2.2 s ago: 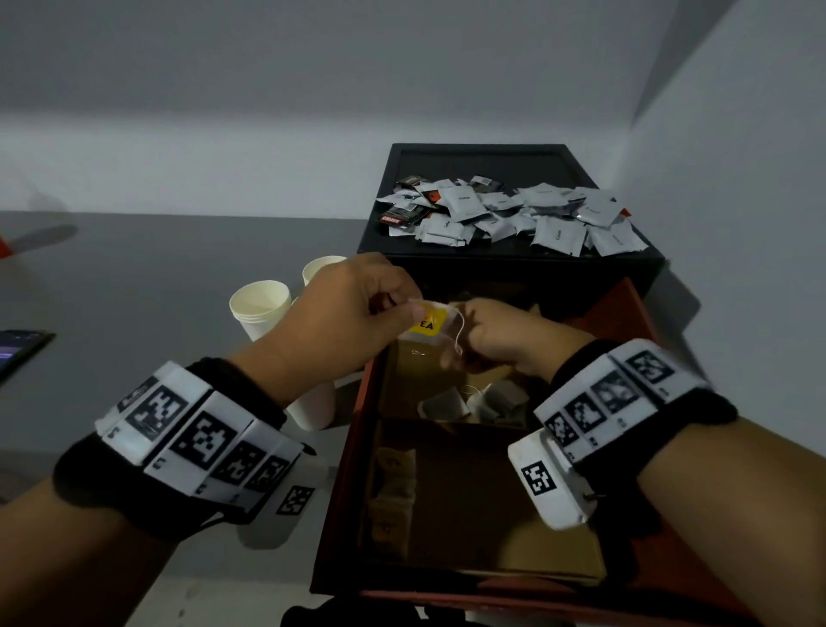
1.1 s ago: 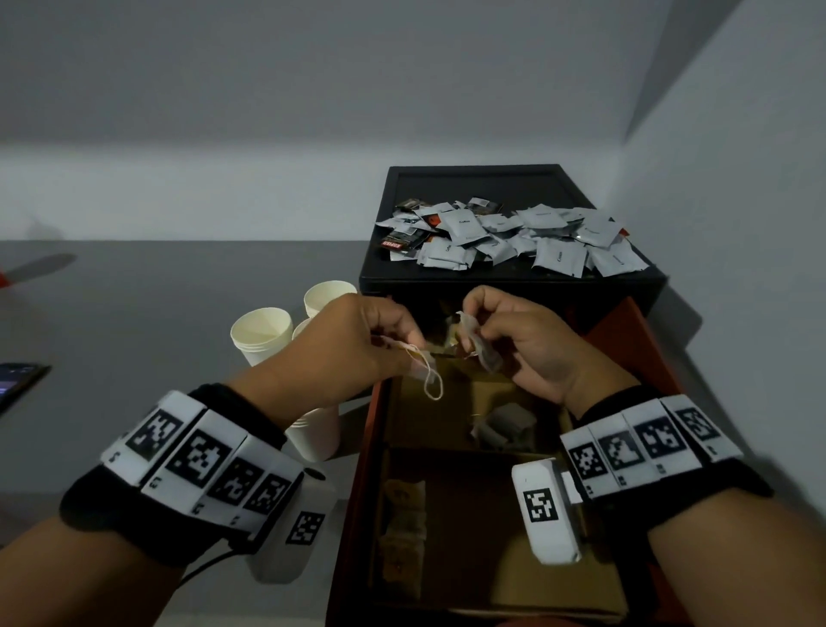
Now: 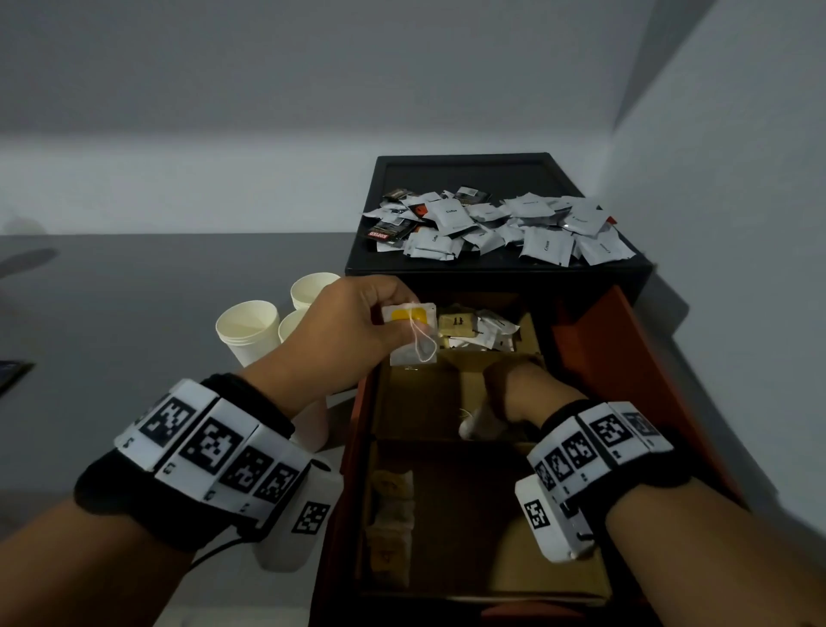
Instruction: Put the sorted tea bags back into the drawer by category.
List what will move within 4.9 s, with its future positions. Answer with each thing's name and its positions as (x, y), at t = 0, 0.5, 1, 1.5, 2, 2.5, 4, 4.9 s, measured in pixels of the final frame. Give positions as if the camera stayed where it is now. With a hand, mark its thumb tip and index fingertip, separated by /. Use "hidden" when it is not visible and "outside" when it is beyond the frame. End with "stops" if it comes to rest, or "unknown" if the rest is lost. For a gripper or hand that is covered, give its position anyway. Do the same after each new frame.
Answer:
bunch of tea bags with yellow tags: (412, 334) (406, 356) (412, 380) (419, 374) (426, 371) (426, 365) hidden (391, 470)
left hand: (429, 324)/(426, 319) (418, 349)/(422, 336) (425, 374)/(416, 363) (439, 361)/(423, 352) (447, 360)/(426, 349) (435, 356)/(422, 346) (376, 390)/(382, 339) (375, 391)/(380, 340)
right hand: (461, 431)/(495, 398) (477, 332)/(459, 327) (449, 345)/(442, 321) (435, 366)/(416, 342) (440, 361)/(429, 350) (447, 345)/(437, 337) (402, 455)/(404, 448) (458, 543)/(402, 486)

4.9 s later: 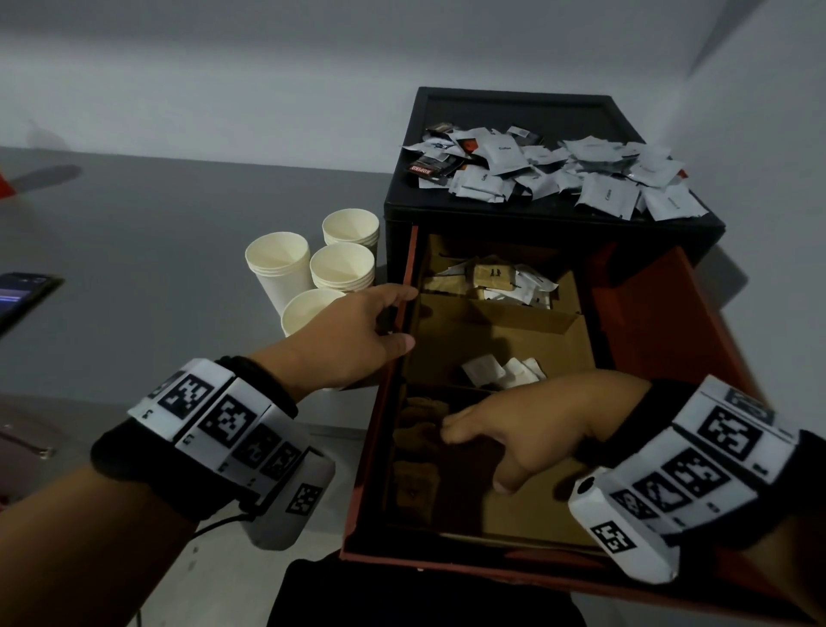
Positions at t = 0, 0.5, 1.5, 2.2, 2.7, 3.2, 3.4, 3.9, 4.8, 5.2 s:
tea bag with yellow tag: (484, 371) (484, 371) hidden (476, 437) (459, 423) (464, 419) (466, 418) (460, 415) stops
left hand: (411, 332)/(419, 281) (412, 333)/(420, 283) (411, 331)/(421, 281) (411, 331)/(421, 282) (410, 333)/(420, 282) (411, 332)/(421, 281) (411, 331)/(421, 282) (411, 333)/(421, 283) (423, 322)/(426, 260) (502, 295)/(515, 242)
right hand: (486, 488)/(430, 429) (498, 503)/(438, 450) (492, 341)/(493, 353) (478, 404)/(454, 390) (455, 432)/(466, 418) (466, 425)/(458, 418) (461, 410)/(462, 411) (465, 396)/(461, 394) (514, 353)/(519, 364) (493, 299)/(488, 301)

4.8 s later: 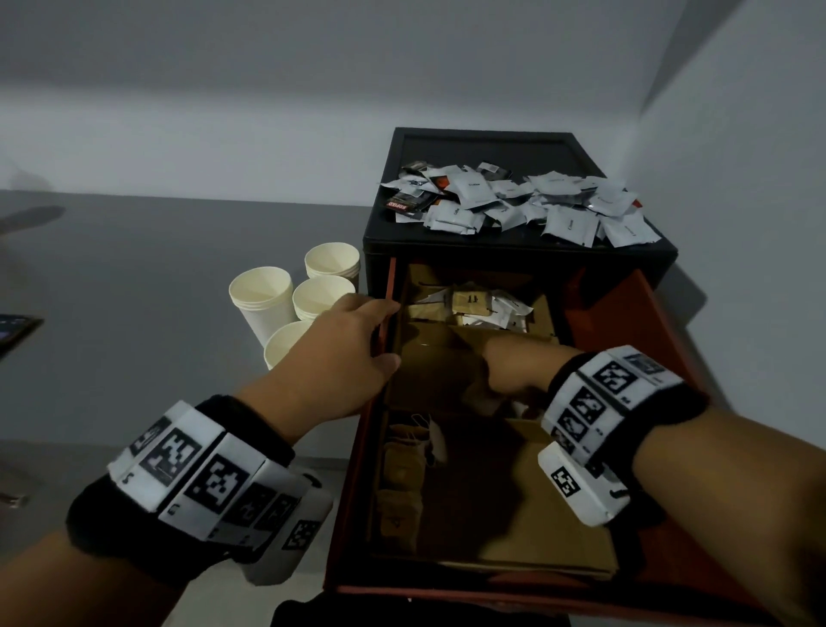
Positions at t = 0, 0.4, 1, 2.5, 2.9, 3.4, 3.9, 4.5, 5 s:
white tea bag: hidden (458, 370) (473, 395) (431, 494) stops
white tea bag: hidden (426, 364) (433, 379) (406, 382) (422, 398) (447, 540) (440, 544) (437, 540) (443, 536)
left hand: (401, 351)/(403, 291) (473, 323)/(483, 273) (443, 361)/(452, 335) (399, 358)/(400, 357) (433, 375)/(410, 375) (383, 378)/(383, 332) stops
right hand: (492, 377)/(498, 387) (466, 327)/(460, 329) (456, 377)/(440, 357) (434, 449)/(417, 453) (424, 367)/(418, 371) (444, 515)/(432, 521) (432, 520)/(414, 527) (429, 510)/(387, 499) (502, 516)/(471, 532)

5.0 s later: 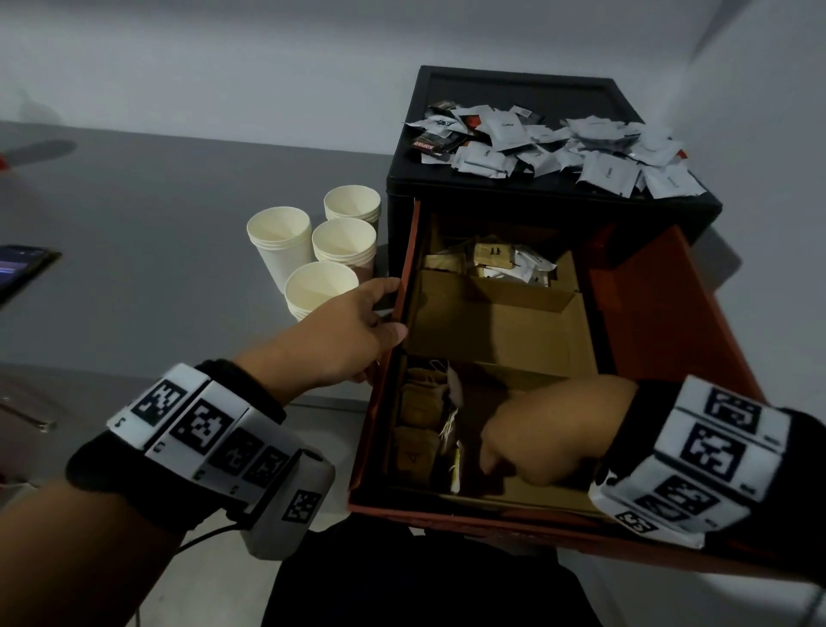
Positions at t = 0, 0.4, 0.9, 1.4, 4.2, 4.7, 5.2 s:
stack of brown sugar packets: (493, 255) (493, 255) (490, 252) hidden (399, 151) (419, 167) (416, 158)
left hand: (403, 322)/(407, 278) (401, 320)/(407, 269) (418, 322)/(434, 283) (419, 236)/(419, 231) (390, 177)/(401, 159) (416, 177)/(421, 167) (424, 174)/(418, 161)
right hand: (517, 459)/(484, 473) (515, 390)/(483, 392) (493, 267)/(491, 244) (490, 249)/(485, 255) (481, 189)/(467, 178) (460, 206)/(465, 228) (462, 263)/(469, 250)

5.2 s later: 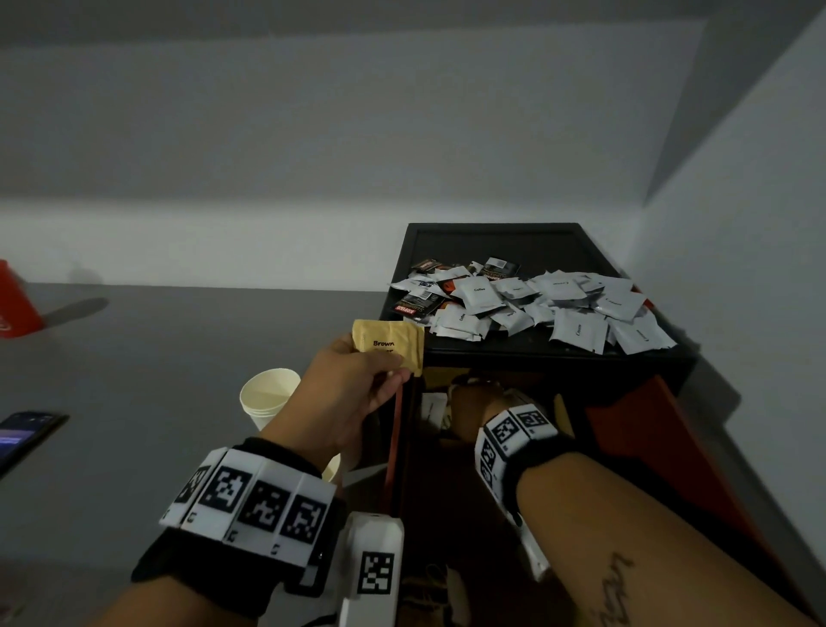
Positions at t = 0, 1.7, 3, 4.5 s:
stack of brown sugar packets: (388, 345) (384, 348) (401, 355) (408, 357)
left hand: (398, 355)/(394, 338) (393, 357)/(384, 338) (408, 361)/(405, 340) (416, 361)/(414, 341)
right hand: (452, 412)/(460, 394) (505, 403)/(510, 401) (520, 422)/(507, 414) (501, 427)/(500, 424)

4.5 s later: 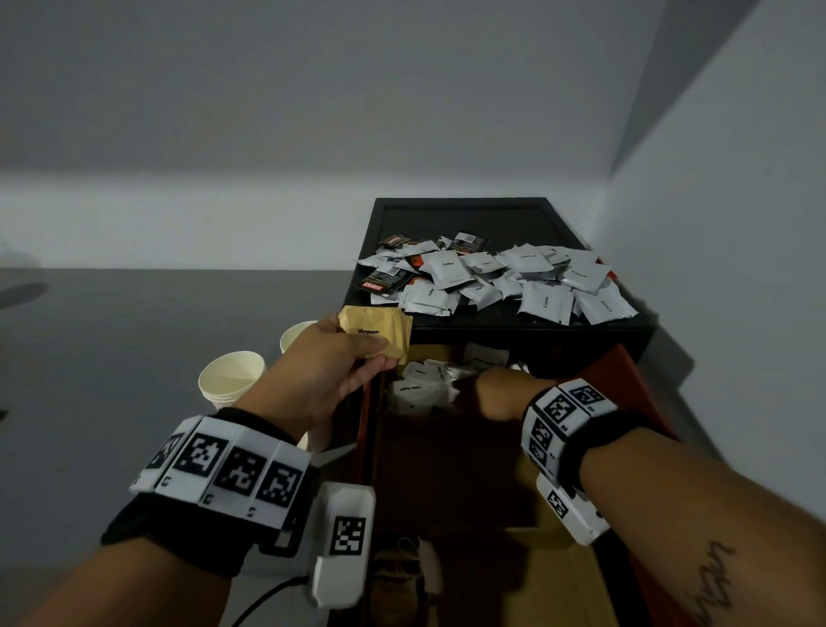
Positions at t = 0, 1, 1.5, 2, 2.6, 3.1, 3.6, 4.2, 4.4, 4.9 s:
stack of brown sugar packets: (376, 334) (374, 333) (375, 338) (419, 337) (420, 354) (444, 357) (442, 357) (452, 368) (449, 380) (462, 392)
left hand: (383, 338)/(381, 317) (386, 346)/(384, 318) (389, 359)/(392, 324) (425, 359)/(440, 323) (422, 377)/(439, 342) (446, 387)/(470, 359) (445, 386)/(473, 364) (455, 415)/(475, 379) (454, 398)/(471, 411) (455, 352)/(482, 405)
right hand: (472, 401)/(471, 397) (469, 390)/(469, 385) (451, 334)/(445, 321) (459, 321)/(451, 303) (510, 284)/(513, 299) (481, 367)/(434, 332) (444, 369)/(436, 341) (453, 396)/(443, 335) (450, 455)/(434, 330) (452, 421)/(458, 423)

